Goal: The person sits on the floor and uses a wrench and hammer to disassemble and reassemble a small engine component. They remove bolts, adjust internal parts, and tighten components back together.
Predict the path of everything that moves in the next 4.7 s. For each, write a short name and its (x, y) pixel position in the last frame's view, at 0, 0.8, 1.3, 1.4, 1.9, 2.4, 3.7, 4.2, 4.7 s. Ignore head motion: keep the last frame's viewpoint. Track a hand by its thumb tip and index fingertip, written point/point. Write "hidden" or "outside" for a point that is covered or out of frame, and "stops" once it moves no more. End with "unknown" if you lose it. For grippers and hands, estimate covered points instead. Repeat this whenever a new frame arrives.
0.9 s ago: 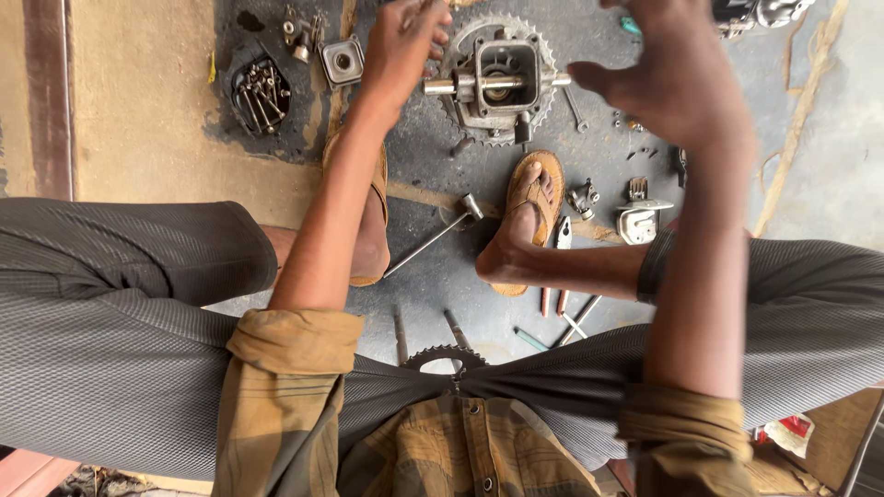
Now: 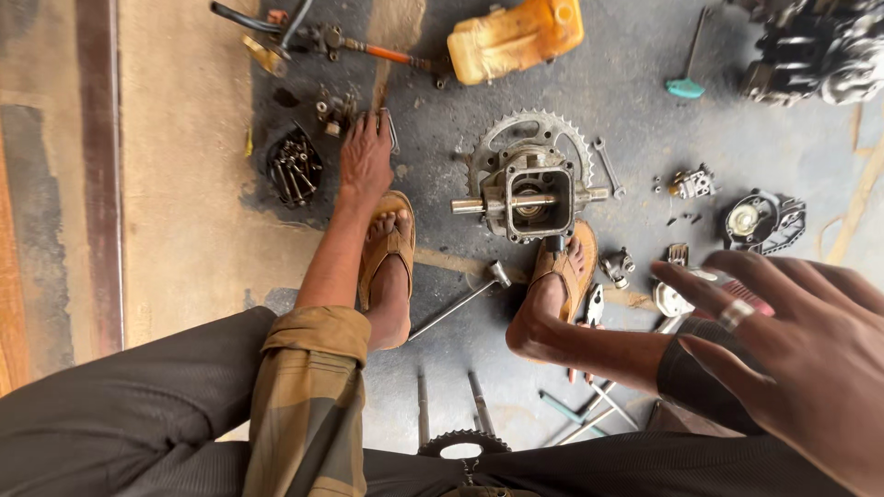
square metal gearbox cover plate: (383, 133) (562, 161) (549, 195) (541, 195) (532, 185) (533, 183) (540, 169) (543, 167) (528, 186)
left hand: (381, 160)/(381, 110) (559, 202)/(541, 135) (539, 236)/(539, 170) (520, 243)/(530, 155) (528, 232)/(515, 146) (529, 225)/(524, 144) (534, 206)/(534, 139) (535, 207)/(536, 136) (524, 230)/(538, 128)
right hand: (688, 343)/(659, 256) (698, 320)/(686, 209) (701, 348)/(701, 239) (710, 349)/(706, 249) (698, 360)/(684, 261) (690, 361)/(675, 266) (573, 90)/(592, 41) unknown

